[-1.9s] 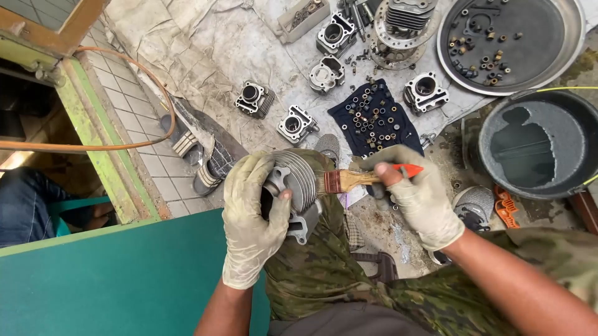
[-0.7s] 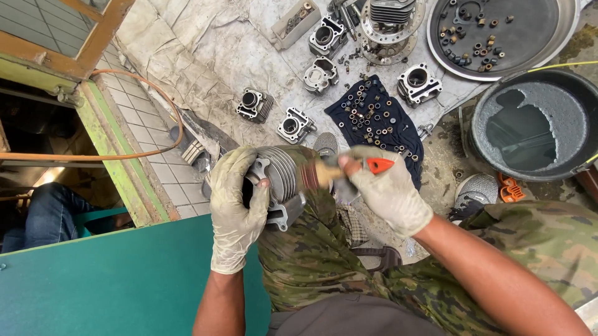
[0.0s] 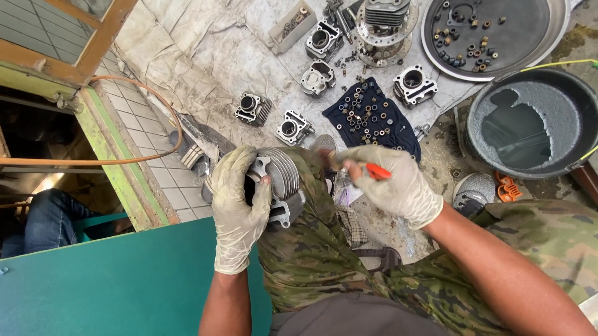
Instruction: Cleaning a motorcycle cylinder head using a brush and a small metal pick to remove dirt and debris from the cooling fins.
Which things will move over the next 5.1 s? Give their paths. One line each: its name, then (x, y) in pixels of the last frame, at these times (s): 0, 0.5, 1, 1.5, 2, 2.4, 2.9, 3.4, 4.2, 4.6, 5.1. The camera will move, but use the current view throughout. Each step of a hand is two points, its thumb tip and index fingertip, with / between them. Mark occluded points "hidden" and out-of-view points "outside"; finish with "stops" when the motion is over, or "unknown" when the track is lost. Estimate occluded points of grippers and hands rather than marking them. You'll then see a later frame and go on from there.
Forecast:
wooden paintbrush with orange tip: (348, 165) (334, 175) (331, 164) (329, 167) (331, 196) (338, 172) (350, 187) (359, 148) (333, 177) (360, 144) (342, 182)
left hand: (270, 178)/(255, 154) (269, 177)/(255, 155) (280, 177)/(267, 154) (279, 178)/(264, 155) (260, 179)/(254, 154) (261, 174)/(264, 152) (264, 174)/(268, 153) (263, 176)/(265, 154) (257, 175)/(242, 137) (272, 178)/(248, 140) (256, 176)/(230, 142)
right hand: (349, 165)/(336, 168) (340, 169)/(328, 170) (341, 158)/(328, 158) (338, 164)/(326, 163) (331, 200)/(322, 193) (339, 166)/(332, 166) (351, 164)/(343, 165) (365, 138)/(355, 140) (340, 170)/(330, 170) (362, 140)/(354, 139) (347, 173)/(341, 180)

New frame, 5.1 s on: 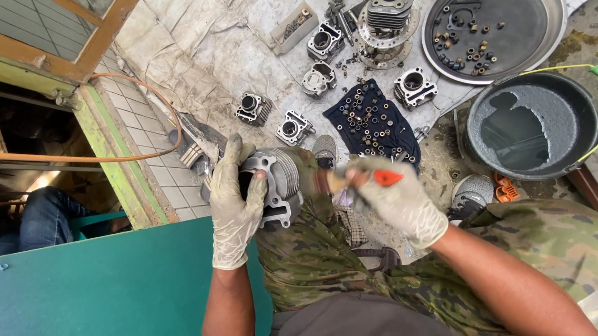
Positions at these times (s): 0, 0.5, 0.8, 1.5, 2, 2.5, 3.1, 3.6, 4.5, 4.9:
finned aluminum motorcycle cylinder: (272, 185) (266, 185) (274, 187) (272, 185) (268, 192) (261, 192) (272, 185) (267, 186) (272, 184) (273, 185)
wooden paintbrush with orange tip: (346, 180) (337, 190) (357, 146) (365, 131) (354, 186) (331, 190) (363, 159) (340, 205) (329, 158) (341, 148)
left hand: (262, 172)/(236, 139) (278, 183)/(235, 143) (288, 193)/(248, 142) (289, 204)/(244, 154) (277, 219)/(243, 165) (274, 208)/(237, 165) (281, 205)/(262, 163) (276, 203)/(251, 162) (286, 209)/(261, 161) (289, 208)/(262, 161)
right hand: (352, 171)/(345, 178) (343, 176)/(340, 184) (361, 131)/(352, 138) (366, 131)/(358, 124) (349, 168)/(351, 181) (332, 190)/(329, 193) (374, 151)/(362, 146) (344, 194)/(336, 200) (329, 157)/(327, 150) (333, 141)/(332, 136)

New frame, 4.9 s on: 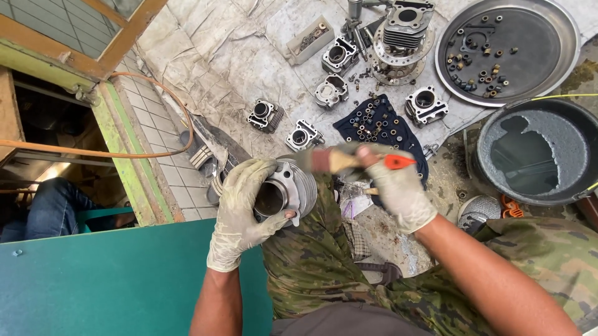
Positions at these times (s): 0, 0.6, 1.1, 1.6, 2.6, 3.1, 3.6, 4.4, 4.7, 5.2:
wooden paintbrush with orange tip: (352, 161) (359, 202) (363, 188) (370, 182) (348, 203) (346, 213) (357, 201) (374, 179) (353, 208) (350, 217)
left hand: (298, 216)/(275, 167) (294, 213)/(270, 166) (288, 215)/(264, 169) (295, 214)/(269, 167) (299, 213)/(274, 168) (295, 215)/(270, 171) (299, 218)/(281, 170) (297, 225)/(277, 157) (301, 226)/(284, 160) (304, 225)/(287, 159)
right hand: (346, 153)/(344, 147) (339, 197)/(330, 191) (342, 186)/(338, 181) (356, 175)/(344, 165) (337, 193)/(329, 194) (335, 202)/(322, 195) (347, 196)/(334, 187) (364, 171)/(355, 163) (341, 199)/(330, 193) (334, 216)/(328, 221)

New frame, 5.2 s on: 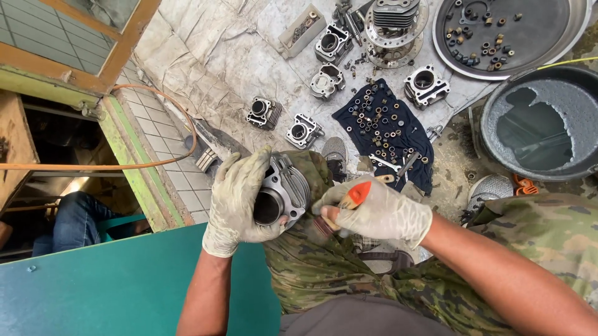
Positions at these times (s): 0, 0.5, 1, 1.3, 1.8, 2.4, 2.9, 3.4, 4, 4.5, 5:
finned aluminum motorcycle cylinder: (280, 194) (282, 196) (273, 196) (271, 197) (267, 196) (268, 196) (269, 196) (273, 195) (280, 196) stops
wooden paintbrush with orange tip: (340, 210) (340, 200) (347, 185) (336, 186) (330, 186) (327, 188) (340, 193) (328, 182) (330, 186) (331, 157) (336, 176)
left hand: (294, 222)/(270, 158) (295, 225)/(272, 162) (280, 227)/(255, 161) (280, 228)/(251, 162) (276, 226)/(244, 161) (276, 223)/(244, 162) (276, 226)/(244, 162) (280, 224)/(251, 162) (289, 226)/(261, 162) (292, 227)/(266, 163) (295, 223)/(265, 157)
right hand: (323, 211)/(319, 216) (331, 203)/(320, 197) (330, 182)/(322, 181) (321, 183)/(313, 177) (320, 181)/(312, 175) (319, 178)/(310, 173) (326, 191)/(318, 189) (310, 178)/(303, 171) (318, 183)/(306, 174) (318, 154)/(315, 145) (321, 172)/(311, 170)

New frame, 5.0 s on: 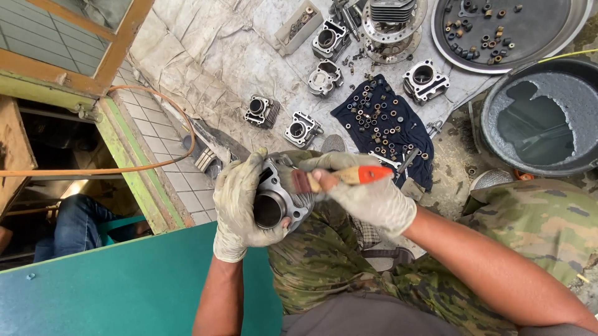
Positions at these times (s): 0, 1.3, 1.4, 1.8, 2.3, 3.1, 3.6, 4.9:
finned aluminum motorcycle cylinder: (280, 196) (286, 199) (284, 198) (280, 198) (271, 202) (263, 196) (277, 197) (286, 199)
wooden paintbrush with orange tip: (334, 177) (342, 183) (341, 181) (351, 192) (338, 204) (337, 186) (367, 183) (366, 166)
left hand: (293, 226)/(261, 160) (300, 230)/(271, 167) (298, 229)/(268, 165) (298, 227)/(273, 161) (288, 231)/(229, 203) (276, 201)/(230, 186) (298, 220)/(250, 173) (297, 241)/(265, 176)
right hand: (319, 174)/(309, 171) (325, 181)/(319, 176) (322, 177)/(316, 178) (334, 190)/(326, 195) (332, 203)/(315, 188) (326, 186)/(320, 174) (346, 181)/(340, 162) (345, 161)/(338, 154)

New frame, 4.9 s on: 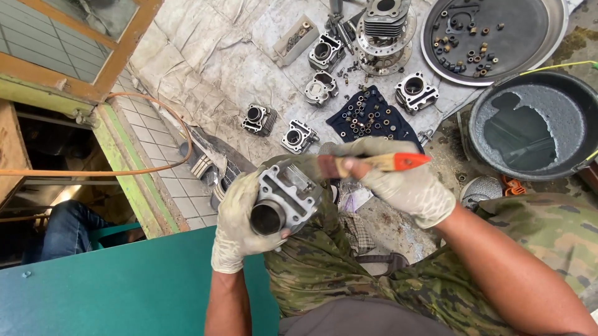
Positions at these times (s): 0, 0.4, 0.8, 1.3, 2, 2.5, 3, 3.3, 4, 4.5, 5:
finned aluminum motorcycle cylinder: (284, 199) (279, 206) (281, 201) (278, 205) (280, 207) (284, 205) (291, 202) (289, 204) (277, 196) (284, 171) (316, 174)
wooden paintbrush with orange tip: (362, 165) (331, 183) (353, 164) (333, 168) (338, 171) (328, 187) (342, 175) (335, 211) (361, 217) (396, 215) (398, 227)
left hand: (295, 239)/(264, 175) (291, 242)/(261, 182) (283, 244)/(261, 179) (287, 244)/(258, 183) (290, 244)/(261, 181) (296, 241)/(266, 181) (305, 236)/(272, 178) (303, 233)/(270, 181) (276, 216)/(244, 178) (241, 176)/(253, 168) (267, 172)/(284, 154)
right hand: (342, 160)/(335, 154) (315, 190)/(308, 175) (332, 177)/(328, 174) (315, 162)/(314, 170) (323, 171)/(309, 161) (312, 195)/(303, 189) (329, 173)/(325, 175) (322, 213)/(309, 207) (356, 224)/(334, 213) (388, 229)/(370, 215) (386, 220)/(375, 201)

